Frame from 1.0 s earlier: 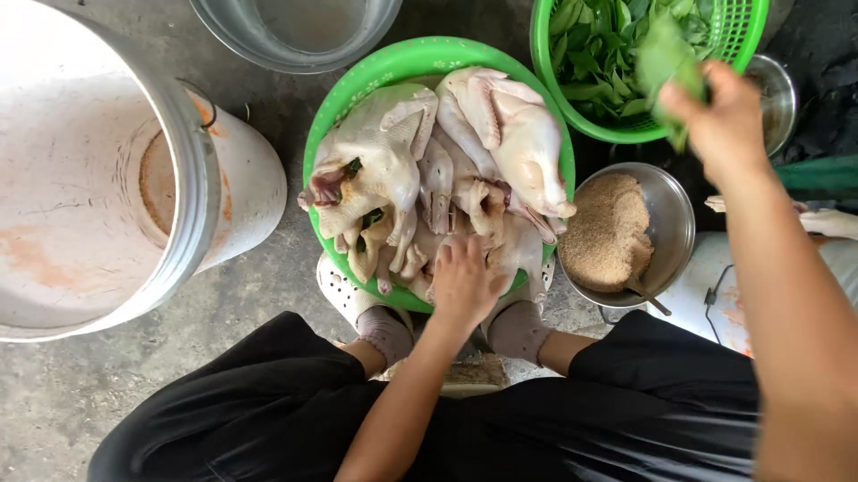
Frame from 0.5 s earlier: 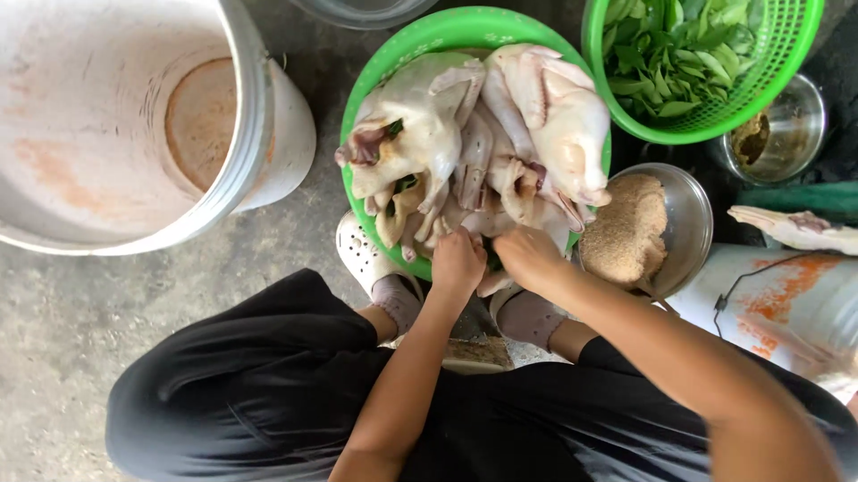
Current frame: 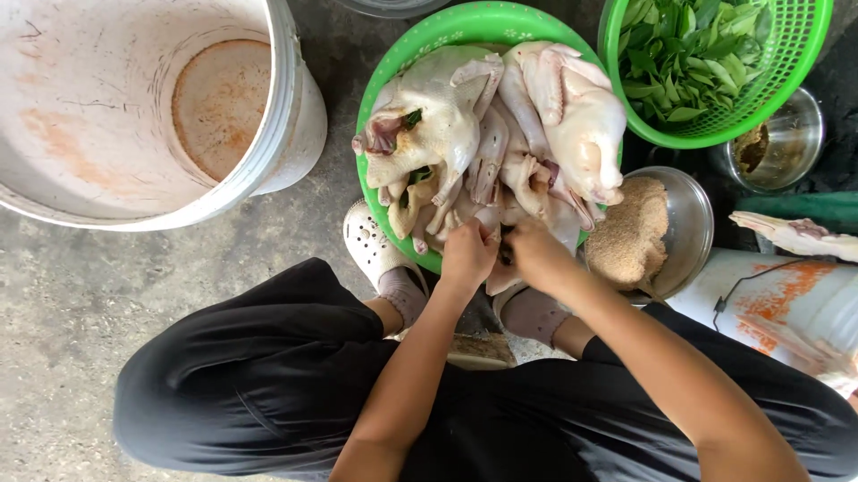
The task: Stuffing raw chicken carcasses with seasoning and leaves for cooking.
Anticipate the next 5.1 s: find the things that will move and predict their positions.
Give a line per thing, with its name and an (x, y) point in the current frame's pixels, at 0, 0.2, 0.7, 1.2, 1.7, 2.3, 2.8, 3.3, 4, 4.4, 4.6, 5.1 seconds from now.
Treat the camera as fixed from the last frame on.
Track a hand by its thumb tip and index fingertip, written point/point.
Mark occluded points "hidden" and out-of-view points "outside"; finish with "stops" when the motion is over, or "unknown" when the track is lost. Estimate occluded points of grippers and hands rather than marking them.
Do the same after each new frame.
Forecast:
small bunch of green leaves: hidden hidden hidden hidden hidden (655, 29) (698, 44) (673, 35) (514, 172) (458, 229) stops
left hand: (486, 239)/(484, 239) (486, 238)/(484, 237) (487, 237)/(485, 236) (498, 246)/(492, 245) (520, 230)/(517, 209) (503, 211)/(503, 188) (502, 204)/(500, 181) (494, 203)/(488, 184) (466, 224)/(445, 208) (437, 216)/(430, 215) stops
right hand: (520, 255)/(514, 242) (514, 244)/(526, 241) (516, 254)/(516, 254) (507, 256)/(509, 258) (685, 74)/(703, 45) (653, 41)/(662, 23) (671, 61)/(678, 53) (651, 42)/(663, 43) (530, 171)/(520, 160) (479, 227)/(486, 241) (464, 229)/(462, 230) (471, 254)/(456, 245)

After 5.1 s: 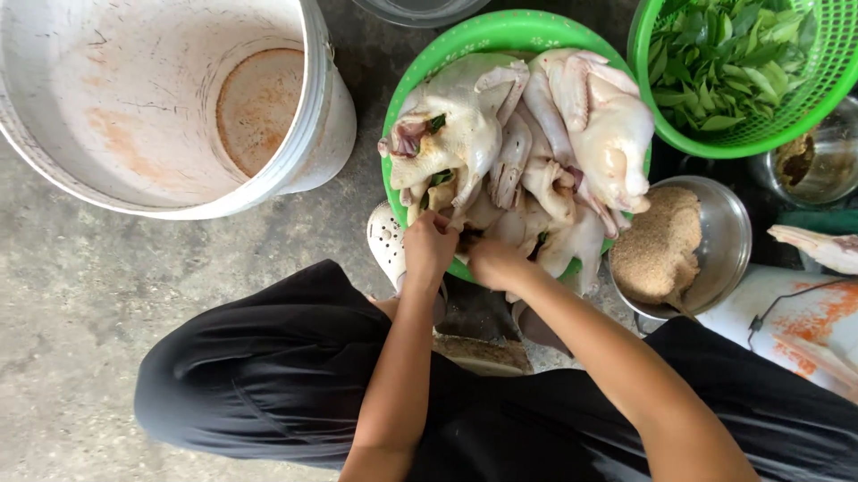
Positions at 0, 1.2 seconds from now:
left hand: (449, 225)/(445, 223) (421, 340)/(420, 285)
right hand: (478, 261)/(465, 252) (626, 259)/(619, 226)

